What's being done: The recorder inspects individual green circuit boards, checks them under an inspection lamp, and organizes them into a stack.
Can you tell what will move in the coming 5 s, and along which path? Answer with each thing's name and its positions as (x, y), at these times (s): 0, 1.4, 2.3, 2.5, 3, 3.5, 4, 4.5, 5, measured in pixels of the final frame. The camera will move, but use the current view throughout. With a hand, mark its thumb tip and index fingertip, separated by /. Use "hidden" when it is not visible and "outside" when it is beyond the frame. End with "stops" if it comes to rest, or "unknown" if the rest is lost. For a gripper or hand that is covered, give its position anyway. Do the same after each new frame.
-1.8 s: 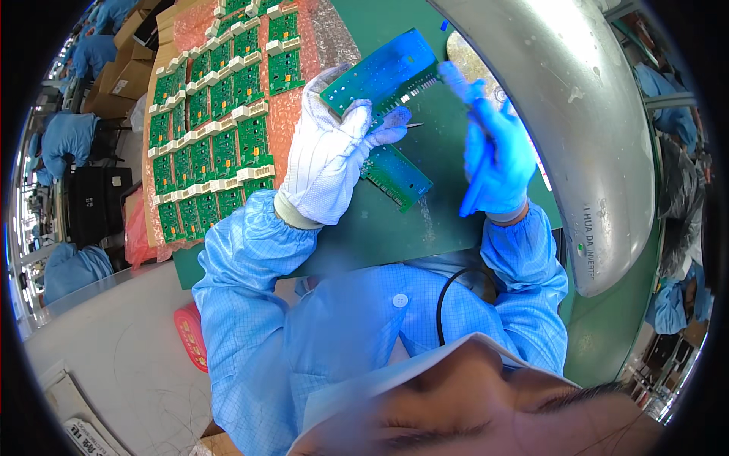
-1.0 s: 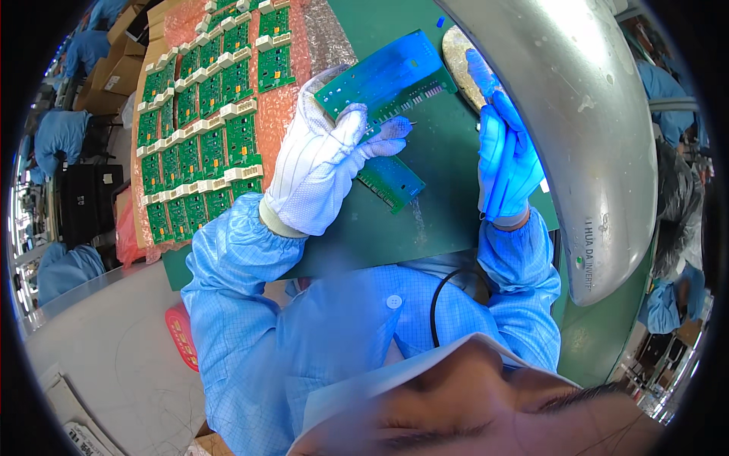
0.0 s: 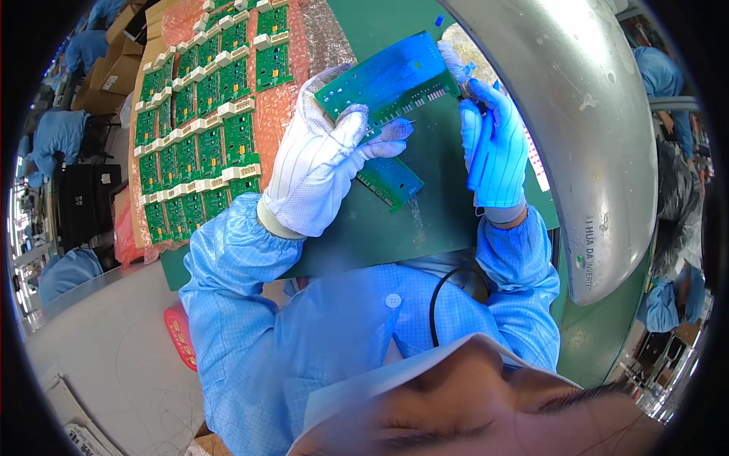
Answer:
green circuit board with white connectors: (385, 81) (381, 184) stops
brush with cloth-wrapped tip: (466, 78) (419, 123) (410, 153) (409, 153) (419, 138) (407, 145) (408, 136) (404, 147) (415, 144)
blue pen: (482, 146) (474, 168) (466, 185) (467, 188) (488, 180) (466, 180) (460, 180) (464, 181) (474, 183)
left hand: (361, 111)/(347, 70) (395, 123)/(376, 92) (369, 135)/(360, 128) (363, 136)/(358, 122) (348, 98)/(360, 80) (362, 126)/(370, 103) (378, 110)/(358, 99) (384, 133)/(357, 127) (279, 56)/(276, 54)
right hand: (469, 106)/(471, 85) (438, 135)/(429, 118) (428, 161)/(417, 142) (426, 161)/(415, 143) (438, 153)/(427, 133) (425, 153)/(416, 136) (427, 144)/(419, 130) (423, 153)/(415, 138) (428, 155)/(423, 141)

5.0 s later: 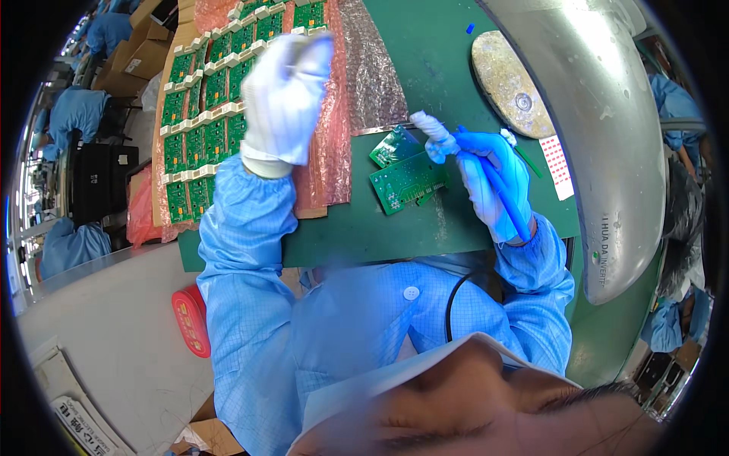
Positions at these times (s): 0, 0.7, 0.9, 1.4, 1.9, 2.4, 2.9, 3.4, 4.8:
green circuit board with white connectors: (408, 182) (408, 182) (408, 182) (408, 182) (408, 182) (408, 182) (408, 182) (408, 182) (404, 86)
brush with cloth-wrapped tip: (444, 145) (480, 115) (446, 116) (464, 67) outside hidden hidden hidden (493, 111)
blue pen: (498, 186) (511, 182) (498, 179) (505, 111) outside outside outside hidden (509, 183)
left hand: (321, 48)/(317, 46) (394, 128)/(379, 111) (399, 143)/(358, 145) (382, 159)/(336, 166) (331, 188)/(316, 169) (311, 175)/(296, 150) (328, 186)/(318, 157) (388, 206)/(377, 143) (407, 125)/(375, 52)
right hand: (456, 156)/(452, 142) (477, 135)/(488, 113) (432, 144)/(453, 112) (448, 88)/(431, 99) outside outside outside outside (493, 139)/(503, 118)

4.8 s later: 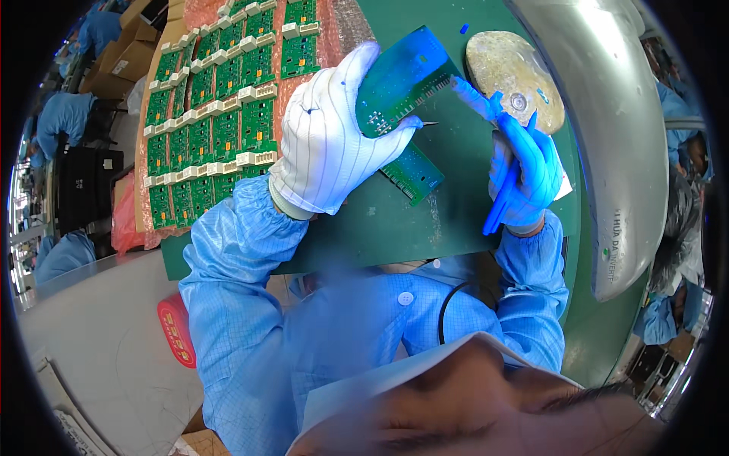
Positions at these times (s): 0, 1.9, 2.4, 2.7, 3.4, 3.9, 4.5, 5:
brush with cloth-wrapped tip: (492, 109) (472, 123) (500, 118) (476, 125) (474, 127) (482, 123) (479, 124) (516, 119)
blue pen: (509, 182) (490, 191) (510, 192) (496, 196) (493, 196) (497, 195) (496, 196) (523, 197)
right hand: (492, 138)/(503, 116) (489, 153)/(494, 125) (496, 153)/(502, 130) (492, 155)/(495, 133) (487, 157)/(489, 132) (482, 162)/(480, 136) (481, 161)/(479, 137) (489, 156)/(491, 133)

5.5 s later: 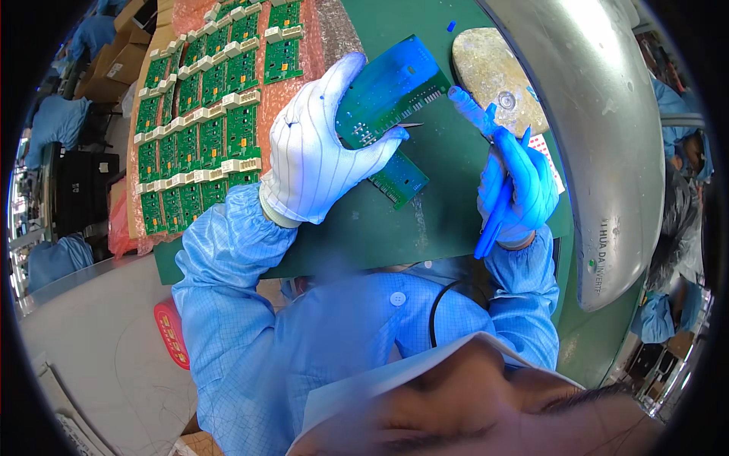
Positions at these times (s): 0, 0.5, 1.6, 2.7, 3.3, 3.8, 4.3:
brush with cloth-wrapped tip: (486, 123) (464, 133) (471, 122) (478, 125) (469, 122) stops
blue pen: (502, 199) (485, 203) (492, 195) (489, 199) stops
right hand: (469, 154)/(473, 131) (474, 157)/(480, 137) (469, 163)/(462, 140) (471, 162)/(469, 137) (460, 168)/(451, 130) (461, 155)/(455, 125) (468, 155)/(463, 127)

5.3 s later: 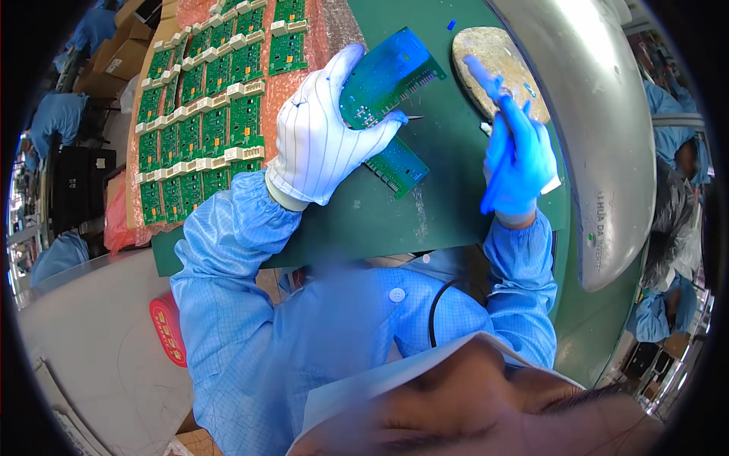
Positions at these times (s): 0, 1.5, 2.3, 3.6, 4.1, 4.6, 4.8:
green circuit board with white connectors: (390, 79) (418, 99) (417, 122) (418, 99) (417, 98) (422, 105) (423, 106)
brush with cloth-wrapped tip: (496, 91) (457, 103) stops
blue pen: (503, 165) (537, 163) (498, 181) (511, 110) (537, 165) (531, 157) (531, 159)
left hand: (393, 118)/(363, 48) (397, 127)/(388, 76) (394, 133)/(411, 92) (373, 138)/(364, 44) (391, 127)/(375, 68) (396, 142)/(385, 75) (397, 142)/(386, 75)
right hand: (474, 129)/(477, 109) (520, 117)/(516, 82) (445, 148)/(437, 134) (486, 92)/(466, 71) (524, 123)/(503, 101) (520, 123)/(503, 105) (515, 123)/(502, 106)

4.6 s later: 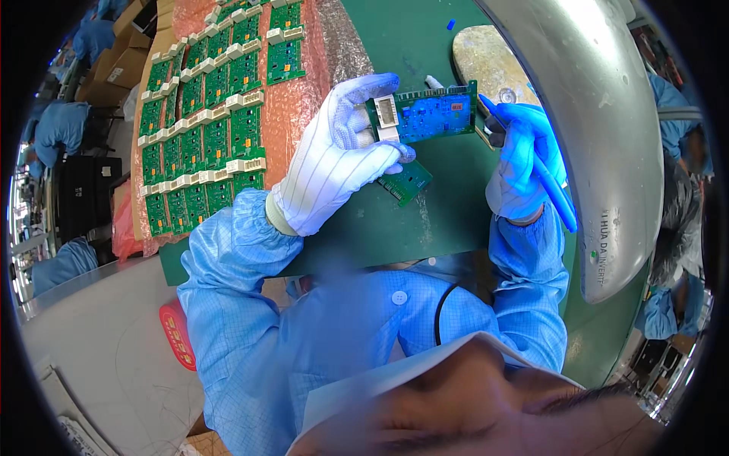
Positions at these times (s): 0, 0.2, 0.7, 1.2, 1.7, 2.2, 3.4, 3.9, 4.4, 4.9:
green circuit board with white connectors: (423, 114) (423, 115) (397, 89) (412, 112) (419, 117) (414, 119) (404, 220) (403, 218) (399, 99) (390, 91)
brush with cloth-wrapped tip: (456, 103) (456, 103) (456, 103) (456, 103) (456, 103) (456, 103) (456, 103) (456, 103) (473, 95) (489, 88)
blue pen: (535, 164) (536, 165) (544, 155) (528, 164) (529, 162) (540, 159) (489, 225) (511, 213) (460, 129) (498, 141)
left hand: (397, 154)/(384, 84) (398, 154)/(385, 83) (380, 135)/(358, 71) (384, 142)/(369, 81) (396, 156)/(378, 87) (398, 159)/(378, 92) (393, 232)/(387, 194) (384, 233)/(380, 188) (368, 151)/(350, 79) (366, 144)/(350, 78)
right hand: (524, 129)/(507, 110) (519, 128)/(505, 111) (527, 130)/(514, 104) (515, 131)/(494, 116) (512, 119)/(496, 101) (517, 122)/(498, 97) (453, 209)/(450, 204) (480, 189)/(474, 175) (453, 113)/(451, 100) (490, 120)/(496, 103)

